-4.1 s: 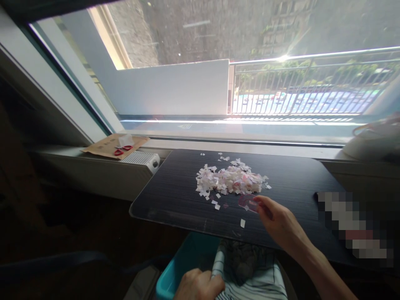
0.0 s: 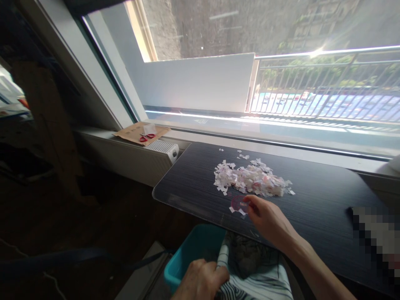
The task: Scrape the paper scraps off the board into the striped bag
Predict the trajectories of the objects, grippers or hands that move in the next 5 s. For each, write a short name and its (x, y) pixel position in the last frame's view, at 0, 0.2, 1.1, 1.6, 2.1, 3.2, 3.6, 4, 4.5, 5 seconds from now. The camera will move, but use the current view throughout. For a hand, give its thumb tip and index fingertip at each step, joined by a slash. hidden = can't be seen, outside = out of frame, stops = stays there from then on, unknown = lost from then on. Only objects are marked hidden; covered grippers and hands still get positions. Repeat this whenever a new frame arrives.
pink transparent plastic scraper: (239, 204) (251, 206) (247, 220) (268, 216) (255, 217) (276, 216) (257, 230) (249, 233) (239, 189) (240, 202)
striped bag: (254, 268) (254, 269) (241, 268) (272, 279) (286, 283) (291, 284) (286, 286) (282, 287) (275, 273) (275, 273)
teal plastic bin: (196, 255) (198, 254) (185, 253) (213, 254) (226, 254) (228, 255) (227, 255) (226, 254) (217, 250) (218, 251)
left hand: outside/(221, 293) outside/(223, 289) (209, 289)/(212, 280) outside/(238, 294) outside/(255, 292) outside/(257, 290) outside/(258, 292) outside/(256, 290) (246, 291)/(244, 284) outside/(248, 282)
right hand: (251, 206)/(244, 201) (261, 212)/(253, 205) (261, 225)/(251, 220) (280, 222)/(273, 217) (268, 223)/(260, 220) (289, 225)/(283, 219) (272, 237)/(265, 233) (263, 239)/(255, 237) (248, 193)/(242, 191) (250, 206)/(245, 204)

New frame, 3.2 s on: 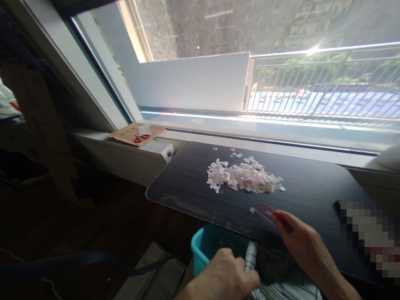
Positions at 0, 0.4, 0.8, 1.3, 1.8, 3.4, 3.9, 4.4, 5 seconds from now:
pink transparent plastic scraper: (266, 212) (247, 226) (239, 229) (231, 187) (231, 199) (235, 200) (247, 202) (248, 204) (252, 210)
striped bag: (278, 277) (274, 279) (270, 279) (264, 267) (264, 266) hidden hidden hidden (245, 268)
teal plastic bin: (219, 251) (218, 251) (218, 251) (208, 247) (210, 248) hidden hidden hidden (191, 249)
left hand: (249, 297)/(246, 284) outside/(247, 286) outside/(245, 284) (235, 285)/(234, 279) (239, 294)/(238, 276) unknown
right hand: (277, 220)/(272, 214) (261, 232)/(255, 229) (252, 234)/(245, 232) (239, 190)/(233, 189) (241, 203)/(237, 201) (248, 202)/(241, 200) (258, 208)/(250, 205) (260, 207)/(253, 204) (265, 217)/(257, 213)

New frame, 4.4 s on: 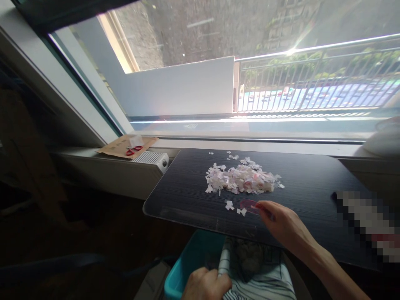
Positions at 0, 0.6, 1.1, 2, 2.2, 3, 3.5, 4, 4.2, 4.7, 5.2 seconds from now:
pink transparent plastic scraper: (250, 207) (256, 213) (271, 213) (259, 213) (257, 214) (268, 211) (265, 212) (265, 215) (260, 218) (261, 214) (253, 225)
striped bag: hidden (255, 275) (258, 276) (262, 277) (263, 277) (264, 278) (264, 278) (264, 278) (264, 278) (265, 277) (275, 281)
teal plastic bin: hidden (197, 263) (199, 263) (202, 264) (202, 264) (202, 265) (202, 264) (202, 264) (203, 265) (204, 264) (212, 263)
right hand: (263, 209)/(255, 206) (269, 218)/(260, 215) (283, 219)/(275, 215) (272, 220)/(264, 216) (272, 219)/(263, 216) (279, 218)/(272, 214) (278, 219)/(271, 215) (277, 221)/(271, 218) (272, 223)/(266, 221) (270, 222)/(266, 219) (268, 228)/(263, 225)

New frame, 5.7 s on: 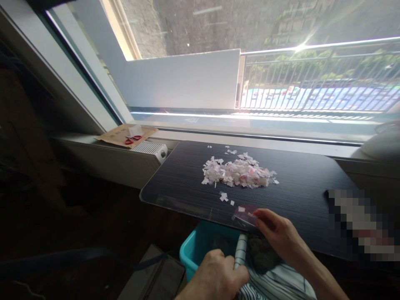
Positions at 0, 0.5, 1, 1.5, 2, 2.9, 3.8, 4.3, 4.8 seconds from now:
pink transparent plastic scraper: (246, 217) (249, 213) (241, 200) (256, 224) (240, 201) (239, 193) (248, 205) stops
striped bag: (268, 269) (267, 268) (254, 265) (252, 266) (246, 262) (245, 261) (247, 262) stops
teal plastic bin: (209, 250) (208, 250) (197, 249) (194, 249) stops
left hand: (239, 288)/(237, 282) outside/(235, 283) (223, 297)/(223, 284) (220, 293)/(220, 280) (214, 295)/(215, 279) (214, 295)/(215, 279) (214, 295)/(216, 279) (213, 293)/(219, 281) (215, 294)/(219, 281)
right hand: (258, 220)/(253, 218) (258, 219)/(254, 216) (253, 204)/(247, 203) (269, 229)/(261, 228) (251, 206)/(246, 203) (250, 196)/(244, 194) (258, 208)/(253, 207) (263, 208)/(258, 207) (261, 208)/(256, 206)

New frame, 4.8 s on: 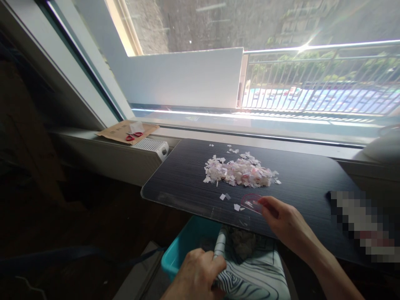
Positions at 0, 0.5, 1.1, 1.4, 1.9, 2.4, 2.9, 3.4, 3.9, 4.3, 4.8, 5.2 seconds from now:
pink transparent plastic scraper: (252, 203) (240, 192) (230, 207) (226, 204) (260, 201) (260, 203) (258, 205) (227, 196) (270, 217) (270, 224) (266, 202) (259, 207)
striped bag: (249, 263) (252, 262) (260, 263) (261, 263) (256, 263) (253, 263) (254, 265) (249, 261) (262, 269) (263, 272) (272, 273) (280, 272)
teal plastic bin: (193, 246) (194, 246) (203, 246) (203, 246) (198, 245) (196, 246) (197, 246) (193, 247) (203, 248) (204, 249) (211, 248) (220, 249)
left hand: (215, 293)/(220, 279) (219, 294)/(220, 278) (234, 299)/(231, 279) (234, 299)/(232, 279) (223, 291)/(224, 277) (222, 294)/(223, 282) (224, 295)/(223, 280) outside/(220, 282) outside/(228, 287) outside/(231, 286) outside/(237, 285) outside/(248, 280)
right hand: (263, 208)/(257, 205) (251, 196)/(245, 195) (243, 206)/(237, 207) (237, 207)/(231, 208) (269, 205)/(265, 201) (273, 207)/(268, 204) (268, 209)/(263, 207) (240, 198)/(232, 197) (283, 225)/(275, 221) (288, 232)/(277, 229) (280, 212)/(271, 207) (271, 214)/(262, 210)

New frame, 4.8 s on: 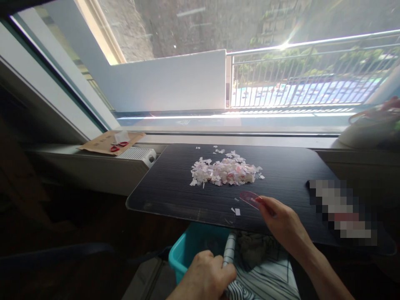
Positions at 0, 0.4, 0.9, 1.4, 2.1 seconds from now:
pink transparent plastic scraper: (249, 199) (243, 205) (236, 220) (246, 211) (252, 224)
striped bag: (259, 268) (265, 265) (266, 266) (261, 264) (245, 264)
teal plastic bin: (199, 252) (208, 251) (210, 251) (204, 251) (188, 251)
left hand: (228, 299)/(225, 285) outside/(236, 278) (243, 299)/(238, 280) outside/(231, 281) (214, 294)/(213, 281)
right hand: (262, 207)/(255, 203) (253, 210)/(246, 207) (249, 220)/(243, 219) (257, 217)/(251, 214) (262, 226)/(257, 225)

